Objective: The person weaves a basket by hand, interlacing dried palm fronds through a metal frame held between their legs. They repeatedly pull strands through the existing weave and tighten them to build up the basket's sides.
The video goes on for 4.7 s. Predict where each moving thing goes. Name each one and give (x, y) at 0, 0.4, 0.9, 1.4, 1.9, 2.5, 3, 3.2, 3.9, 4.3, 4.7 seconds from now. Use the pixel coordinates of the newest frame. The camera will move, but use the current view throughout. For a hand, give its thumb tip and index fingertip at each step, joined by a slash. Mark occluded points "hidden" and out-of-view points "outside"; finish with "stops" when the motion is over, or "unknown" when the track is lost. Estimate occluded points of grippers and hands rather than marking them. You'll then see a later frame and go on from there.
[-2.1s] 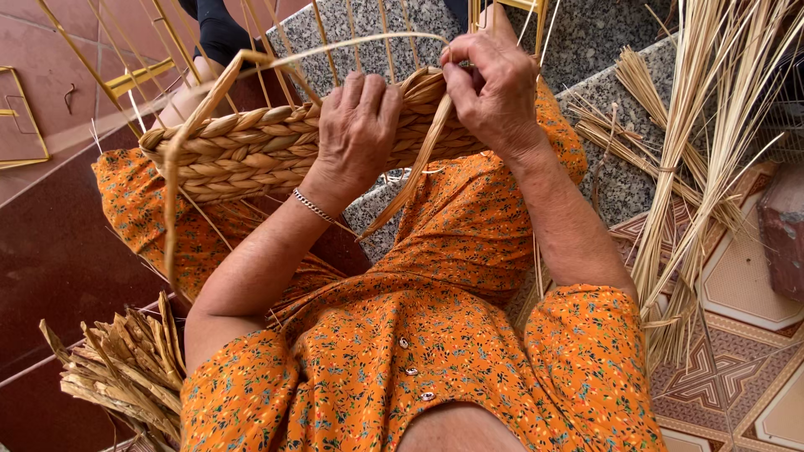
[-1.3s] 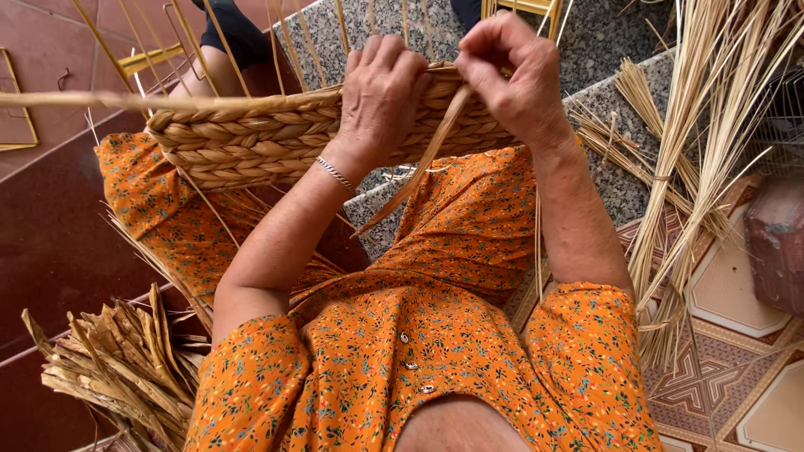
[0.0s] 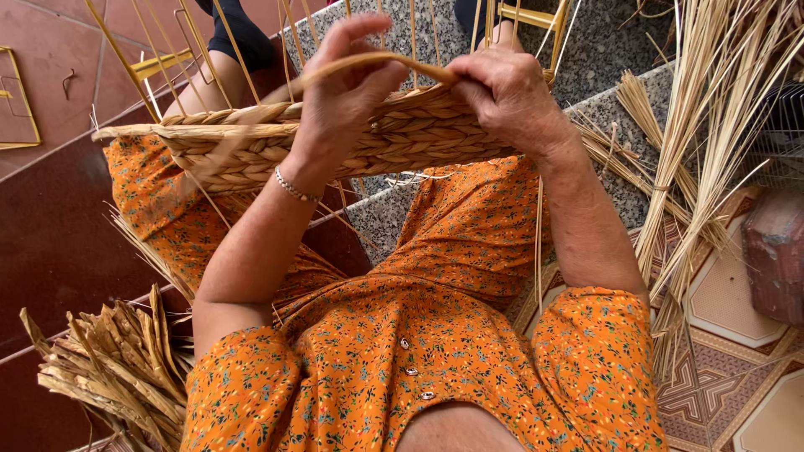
woven basket on yellow metal frame: (358, 128) (356, 128) (358, 129) (363, 123) (359, 124) (360, 130) (361, 134) (362, 130) (376, 123) (379, 130) (372, 131)
short tapered dried frond: (333, 68) (392, 119) (395, 76) (258, 181) (326, 92) (285, 104) (372, 158) (372, 147) (375, 192) (378, 192) (372, 198)
long pale dried frond: (239, 129) (238, 130) (240, 175) (227, 164) (289, 96) (279, 118) (274, 90) (227, 56) (281, 150) (280, 154) (268, 160)
thin brown dried frond: hidden hidden hidden hidden hidden hidden hidden hidden hidden (164, 314) (169, 330)
left hand: (398, 74)/(388, 35) (444, 22)/(432, 35) (370, 80)/(386, 28) (354, 122)/(354, 95) (288, 76)/(279, 72) (427, 23)/(408, 29) (393, 143)/(395, 94) (352, 89)/(347, 64) (60, 234)/(58, 224) (172, 321)/(167, 324) (82, 274)/(70, 259)
right hand: (453, 84)/(448, 79) (464, 63)/(458, 53) (452, 88)/(440, 83) (441, 46)/(464, 49) (434, 85)/(434, 80) (446, 96)/(445, 85) (419, 80)/(422, 80) (427, 84)/(425, 85) (431, 68)/(438, 63) (458, 53)/(456, 45) (446, 54)/(448, 44)

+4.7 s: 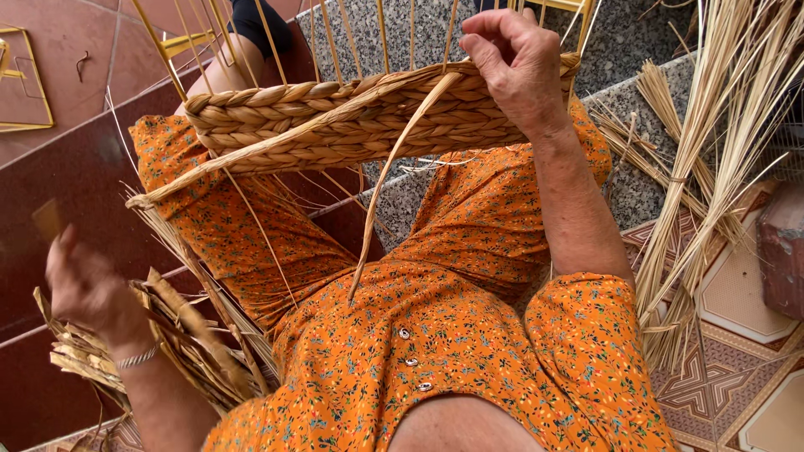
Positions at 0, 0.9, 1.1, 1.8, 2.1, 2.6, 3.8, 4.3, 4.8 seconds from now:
short tapered dried frond: (381, 182) (367, 195) (375, 186) (388, 91) (345, 32) hidden hidden hidden hidden
long pale dried frond: (276, 138) (247, 140) (250, 140) (229, 159) (239, 167) (228, 169) hidden hidden hidden
thin brown dried frond: (170, 308) (211, 163) (216, 158) (218, 174) (229, 206) (213, 217) (228, 28) (272, 105) (436, 1)
left hand: (82, 247)/(70, 231) (445, 74)/(429, 59) (439, 86)/(432, 63) (416, 26)/(398, 7) (387, 63)/(398, 74) (346, 92)/(337, 93) (374, 44)/(388, 6) (379, 24)/(370, 30) (362, 36)/(358, 25)
right hand: (464, 36)/(466, 25) (451, 75)/(463, 78) (443, 39)/(453, 31) (430, 58)/(424, 43) (421, 53)/(421, 48) (420, 46)/(426, 57) (392, 55)/(394, 57) (394, 39)/outside outside

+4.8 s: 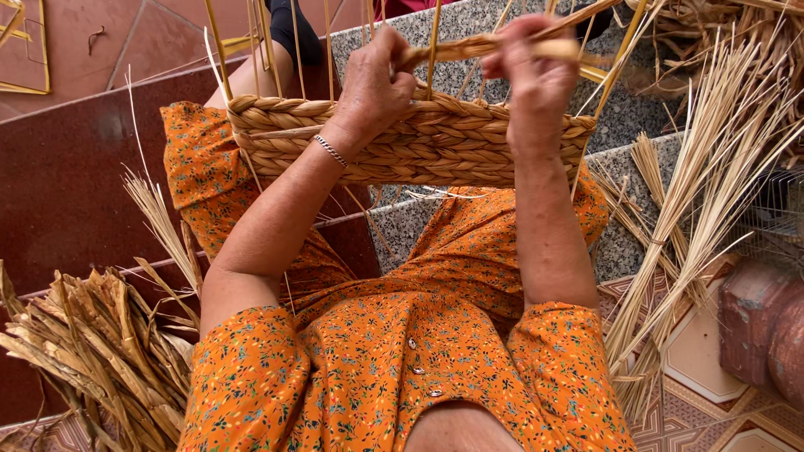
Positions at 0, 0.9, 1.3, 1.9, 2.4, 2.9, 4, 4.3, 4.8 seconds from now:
woven basket on yellow metal frame: (408, 136) (422, 134) (425, 137) (419, 142) (425, 141) (425, 142) (422, 135) (421, 131) (430, 131)
thin brown dried frond: (484, 44) (414, 71) (401, 95) (209, 138) (258, 146) (241, 163) (264, 161) (263, 160) (275, 156)
wide thick dried frond: hidden hidden hidden hidden hidden hidden (128, 255) (241, 101) (273, 96)
left hand: (406, 61)/(405, 50) (365, 123)/(356, 106) (318, 109)/(296, 110) (174, 153)/(213, 182) (422, 71)/(409, 74) (367, 110)/(364, 72) (177, 151)/(179, 141) (399, 89)/(387, 83) (421, 102)/(410, 91)
right hand: (518, 31)/(506, 34) (730, 72)/(736, 59) (600, 100)/(602, 96) (421, 104)/(419, 96) (442, 91)/(443, 87) (418, 91)/(413, 93) (420, 90)/(424, 87) (426, 109)/(430, 107) (429, 77)/(434, 75)

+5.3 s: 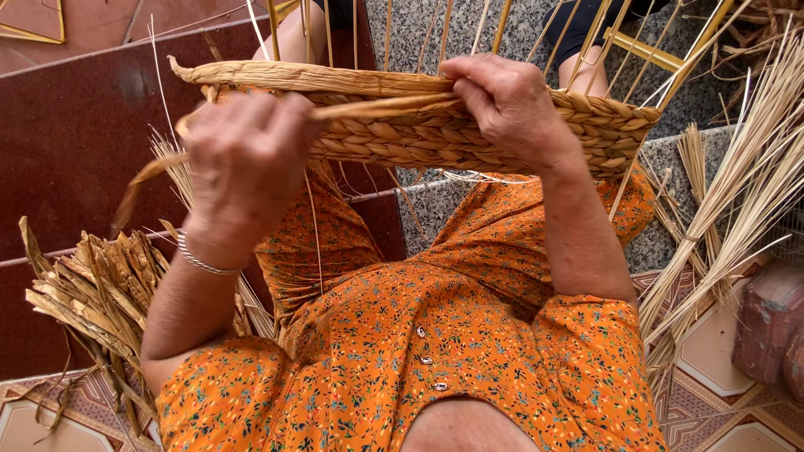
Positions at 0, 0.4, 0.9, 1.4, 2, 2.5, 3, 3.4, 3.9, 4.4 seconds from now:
thin brown dried frond: (320, 113) (323, 23) (333, 101) (264, 49) (272, 113) hidden hidden hidden hidden hidden
wide thick dried frond: (308, 79) (300, 82) (295, 98) (286, 99) (283, 86) (345, 5) outside (297, 44) (218, 63) (302, 78)
left hand: (325, 118)/(294, 120) (420, 88)/(429, 71) outside/(408, 26) (374, 81)/(373, 29) (357, 131)/(347, 109) (403, 92)/(401, 83) (424, 5)/(417, 5) (352, 70)/(401, 91) (345, 71)/(328, 76) (378, 150)/(352, 92)
right hand: (451, 85)/(444, 65) (456, 75)/(453, 67) (463, 66)/(458, 59) (443, 75)/(443, 74) (438, 53)/(426, 47) (436, 74)/(434, 57) (450, 68)/(446, 56) (431, 54)/(432, 48) (430, 56)/(431, 61) (423, 48)/(423, 28)

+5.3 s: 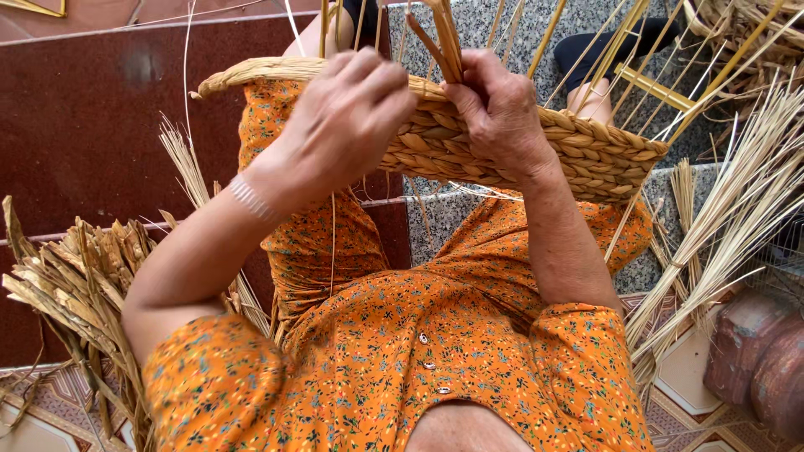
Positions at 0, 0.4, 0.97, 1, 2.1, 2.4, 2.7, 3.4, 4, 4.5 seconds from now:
wide thick dried frond: (301, 69) (309, 82) (314, 106) (314, 106) (318, 46) (413, 32) (415, 12) (281, 18) (267, 29) (266, 70)
left hand: (397, 110)/(402, 96) outside/(427, 16) (386, 88)/(388, 54) (380, 78)/(380, 60) (352, 65)/(346, 63) (403, 56)/(398, 42) (401, 24)/(407, 25) (357, 53)/(357, 17) (356, 100)/(341, 53) (330, 78)/(305, 69)
right hand: (445, 87)/(452, 69) (454, 78)/(456, 62) (441, 86)/(439, 82) (440, 83)/(440, 82) (428, 90)/(422, 68) (444, 72)/(443, 68) (454, 57)/(454, 47) (426, 64)/(426, 68) (424, 73)/(416, 68) (428, 48)/(433, 42)

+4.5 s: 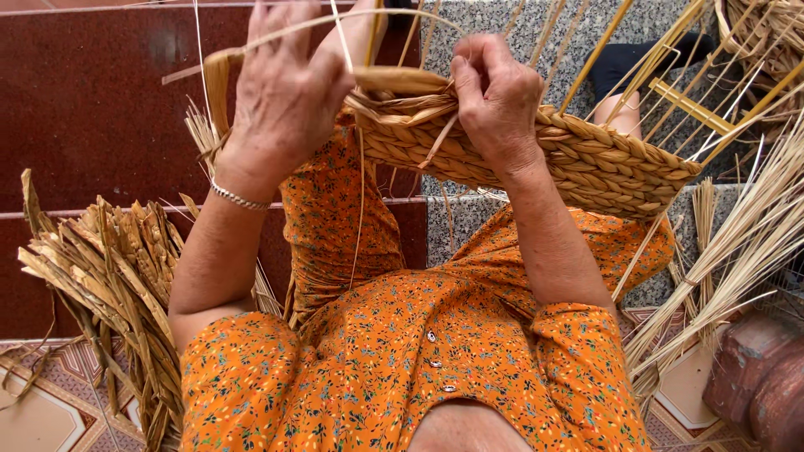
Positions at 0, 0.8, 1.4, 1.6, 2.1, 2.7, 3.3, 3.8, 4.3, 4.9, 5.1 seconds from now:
wide thick dried frond: (289, 65) (284, 72) (342, 103) (333, 87) (321, 91) (314, 100) (312, 115) (319, 148) (333, 146) (374, 17) (402, 19)
left hand: (353, 77)/(328, 66) (354, 98)/(360, 68) (343, 112)/(324, 114) (317, 91)/(305, 78) (353, 84)/(349, 78) (400, 82)/(402, 81) (364, 36)/(384, 63) (395, 92)/(387, 45) (311, 64)/(280, 36) (385, 71)/(386, 62) (428, 43)/(411, 46)
right hand: (456, 52)/(462, 45) (510, 12)/(499, 11) (447, 59)/(449, 65) (447, 54)/(457, 53) (457, 126)/(433, 72) (436, 97)/(439, 62) (438, 82)/(449, 64) (421, 87)/(423, 84) (433, 66)/(464, 27) (418, 76)/(417, 62) (433, 87)/(432, 69)

